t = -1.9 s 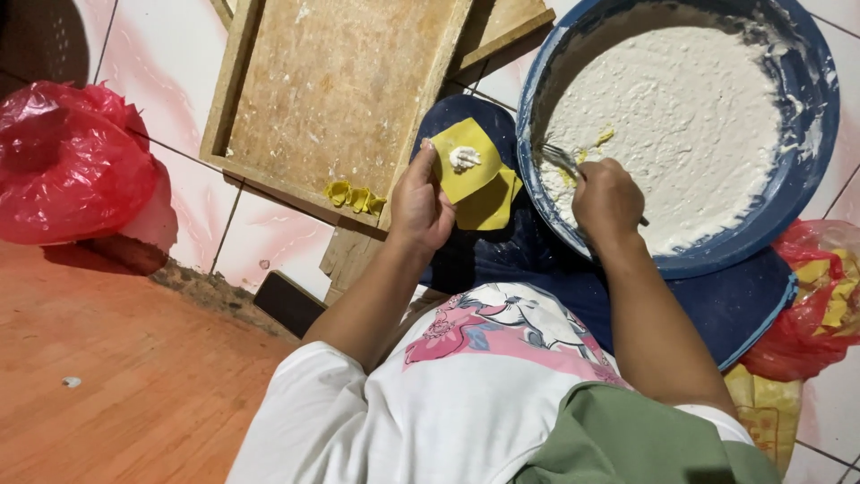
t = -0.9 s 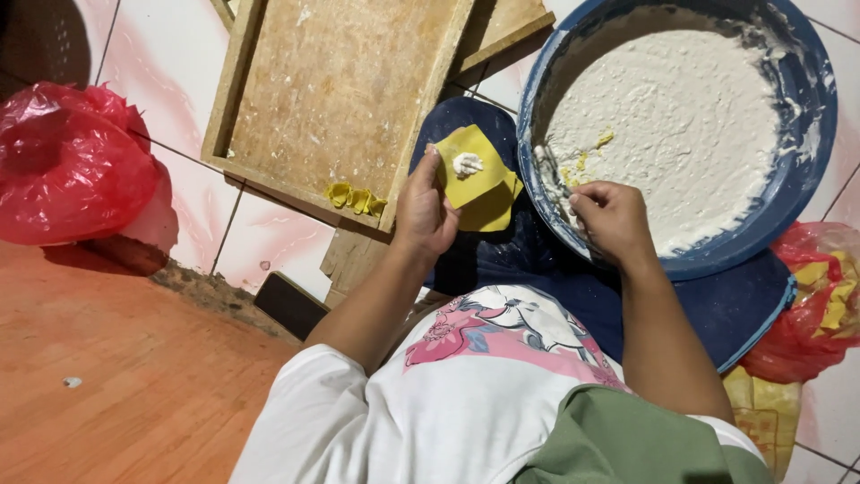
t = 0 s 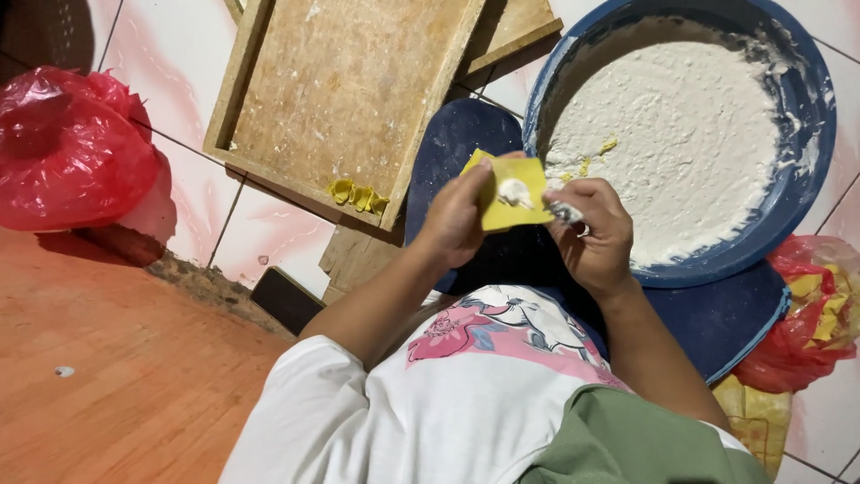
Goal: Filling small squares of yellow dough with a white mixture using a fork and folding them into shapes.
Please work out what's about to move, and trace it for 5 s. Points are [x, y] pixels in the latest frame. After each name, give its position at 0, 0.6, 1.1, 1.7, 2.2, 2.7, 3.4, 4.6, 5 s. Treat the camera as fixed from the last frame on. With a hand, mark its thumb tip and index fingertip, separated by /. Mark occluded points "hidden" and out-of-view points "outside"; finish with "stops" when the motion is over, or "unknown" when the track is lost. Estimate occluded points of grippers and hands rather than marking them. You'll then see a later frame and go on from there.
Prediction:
metal fork: [567, 214] [571, 226] [587, 232] [572, 236] [615, 202] [585, 209] [582, 199] [609, 178] [610, 177]
yellow dough square: [513, 194] [520, 222] [534, 212] [541, 221] [555, 214] [563, 202] [523, 200] [333, 166] [336, 175]
left hand: [486, 161]/[509, 166] [522, 175]/[542, 194] [522, 205]/[539, 197] [533, 218]/[537, 201] [536, 213]/[539, 199] [543, 213]/[558, 190] [525, 214]/[521, 180] [332, 168]/[327, 174] [340, 173]/[326, 163]
right hand: [541, 206]/[545, 192] [526, 219]/[539, 199] [550, 203]/[553, 206] [534, 219]/[539, 206] [574, 208]/[573, 210] [548, 208]/[567, 201] [556, 201]/[557, 191] [584, 188]/[572, 184] [584, 190]/[576, 185]

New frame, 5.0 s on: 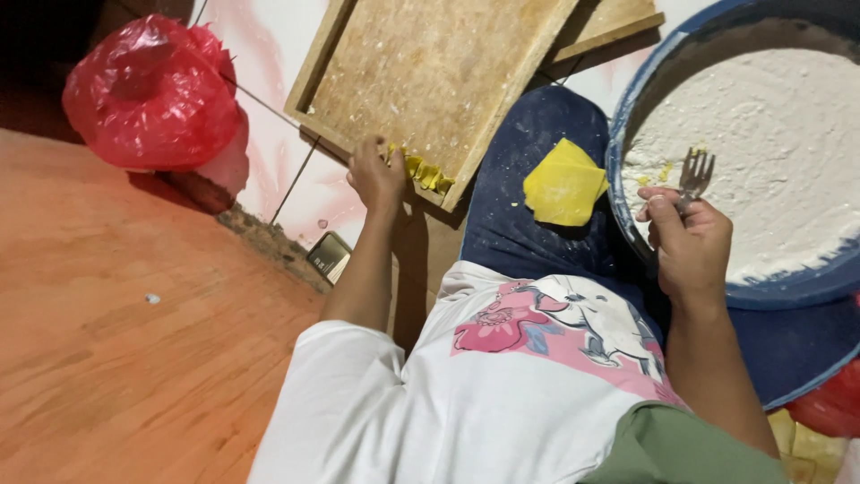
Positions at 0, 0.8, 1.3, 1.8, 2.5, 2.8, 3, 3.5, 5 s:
metal fork: [689, 190] [654, 189] [602, 186] [595, 188] [618, 182] [613, 184] [627, 187] [606, 190] [678, 254]
yellow dough square: hidden [569, 173] [569, 173] [567, 171] [561, 184] [516, 170] [534, 169] [567, 180] [564, 179]
left hand: [395, 153]/[384, 142] [583, 213]/[581, 210] [567, 200]/[568, 197] [568, 200]/[570, 197] [550, 179]/[550, 174] [502, 147]/[500, 145] [533, 169]/[530, 165] [568, 204]/[570, 199] [532, 164]/[542, 157]
right hand: [657, 201]/[648, 194] [634, 211]/[633, 203] [575, 205]/[579, 205] [571, 206]/[576, 212] [589, 198]/[598, 197] [594, 205]/[601, 202] [599, 201]/[616, 190] [583, 203]/[586, 205] [689, 255]/[686, 255]

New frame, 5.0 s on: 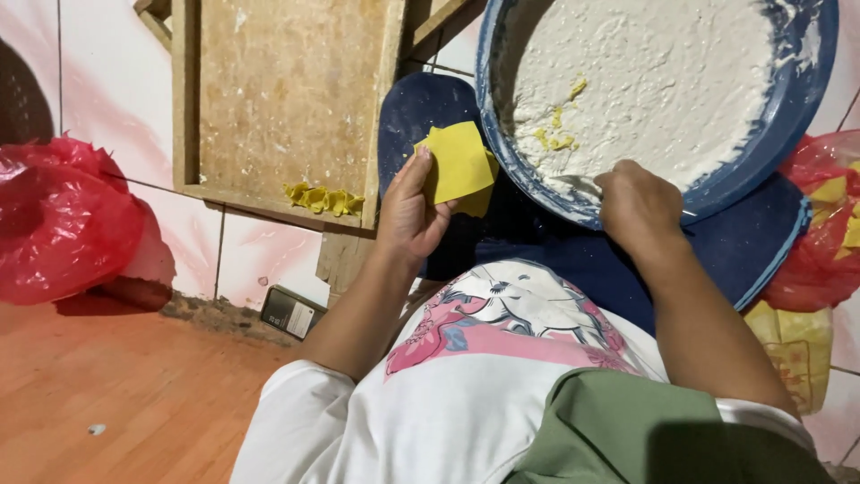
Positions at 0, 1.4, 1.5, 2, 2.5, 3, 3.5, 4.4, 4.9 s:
metal fork: [598, 190] [589, 194] [585, 183] [578, 193] [572, 190] [540, 169] [525, 167] [561, 180] [552, 170]
yellow dough square: [457, 161] [461, 162] [462, 163] [461, 164] [462, 165] [481, 165] [466, 157] [447, 165] [447, 167]
left hand: [423, 158]/[432, 147] [424, 158]/[435, 147] [426, 158]/[437, 147] [427, 158]/[438, 147] [428, 161]/[439, 151] [448, 160]/[457, 153] [425, 149]/[443, 142] [409, 160]/[426, 155] [409, 161]/[427, 156]
right hand: [607, 187]/[605, 188] [607, 202]/[601, 193] [607, 198]/[601, 190] [595, 203]/[587, 197] [588, 196]/[579, 191] [560, 191]/[552, 179] [555, 181]/[544, 176] [574, 184]/[564, 179] [573, 188]/[565, 179]

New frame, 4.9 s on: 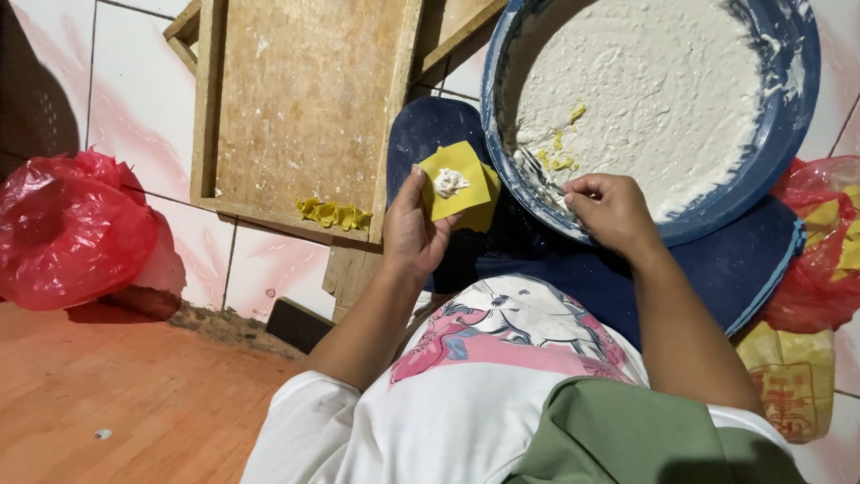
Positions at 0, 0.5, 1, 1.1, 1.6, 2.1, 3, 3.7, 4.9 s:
metal fork: [554, 187] [521, 198] [548, 214] [532, 229] [535, 227] [532, 219] [537, 228] [566, 188] [512, 205]
yellow dough square: [453, 180] [490, 212] [483, 200] [487, 204] [494, 215] [490, 223] [504, 217] [506, 214] [506, 204]
left hand: [416, 173]/[433, 169] [454, 177]/[468, 190] [454, 164]/[482, 170] [460, 168]/[492, 171] [478, 179]/[515, 188] [488, 182]/[510, 194] [502, 213]/[505, 201] [492, 211]/[503, 193] [501, 219]/[505, 199]
right hand: [574, 205]/[567, 196] [544, 202]/[535, 200] [524, 220]/[532, 205] [514, 228]/[512, 211] [521, 215]/[517, 211] [505, 220]/[502, 197] [511, 216]/[505, 210] [536, 211]/[541, 205] [508, 202]/[508, 200]

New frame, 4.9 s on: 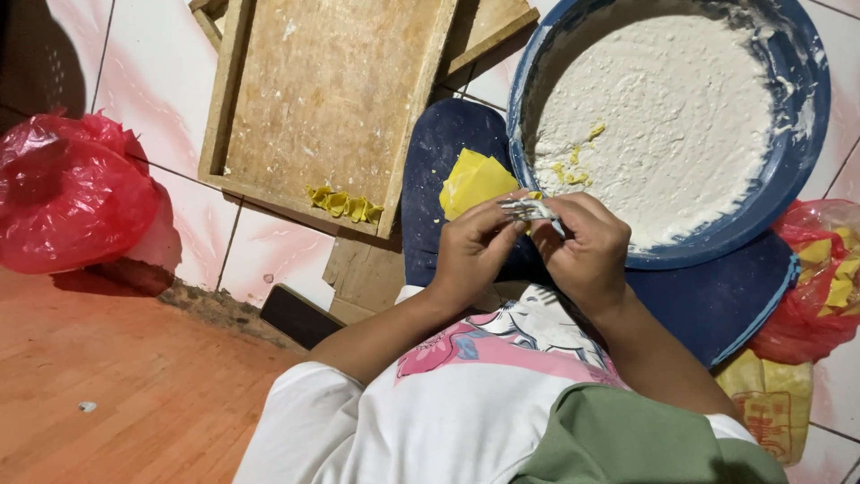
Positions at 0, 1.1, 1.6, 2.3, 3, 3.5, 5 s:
metal fork: [536, 211] [563, 173] [560, 170] [567, 165] [583, 179] [579, 184] [564, 181]
yellow dough square: [529, 210] [302, 177] [307, 176] [306, 191] stops
yellow dough square: hidden [487, 188] [487, 188] [487, 188] [486, 185] [480, 174] [467, 166]
left hand: [522, 223]/[528, 205] [309, 180]/[301, 176] [302, 176]/[301, 176] [336, 171]/[330, 156] [503, 223]/[500, 218] [467, 174]/[470, 176] [435, 158]/[451, 149]
right hand: [533, 208]/[532, 206] [544, 192]/[541, 194] [545, 192]/[538, 193] [555, 192]/[550, 183] [598, 194]/[594, 185] [595, 201]/[588, 196] [579, 198]/[571, 188]

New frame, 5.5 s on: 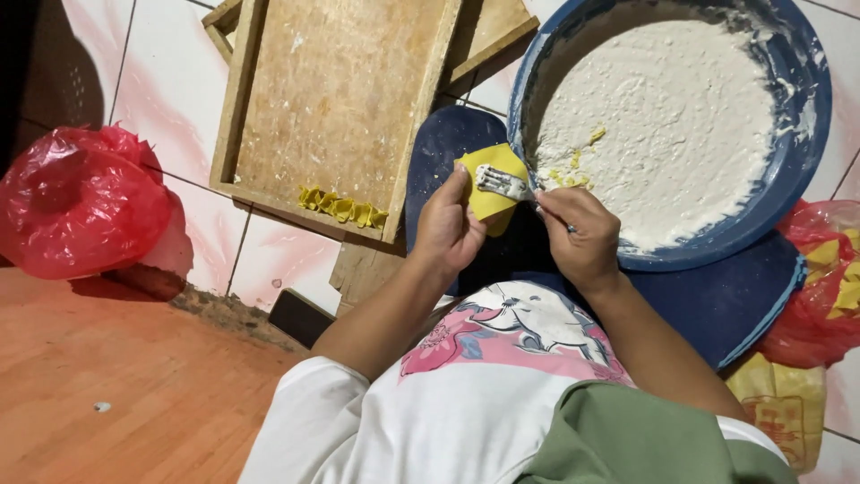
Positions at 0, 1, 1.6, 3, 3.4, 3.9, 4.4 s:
metal fork: [524, 192] [541, 211] [557, 215] [574, 190] [559, 202] [546, 206] [569, 194]
yellow dough square: [493, 180] [507, 199] [508, 209] [522, 215] [524, 217] [535, 211] [506, 202]
left hand: [455, 172]/[473, 167] [487, 177]/[509, 186] [495, 187]/[522, 184] [505, 212]/[513, 198] [520, 218]/[518, 201] [524, 224]/[528, 201] [505, 213]/[508, 181]
right hand: [538, 204]/[536, 193] [532, 204]/[534, 197] [530, 204]/[530, 200] [550, 210]/[546, 210] [524, 235]/[538, 218] [535, 211]/[538, 207] [541, 206]/[536, 195]

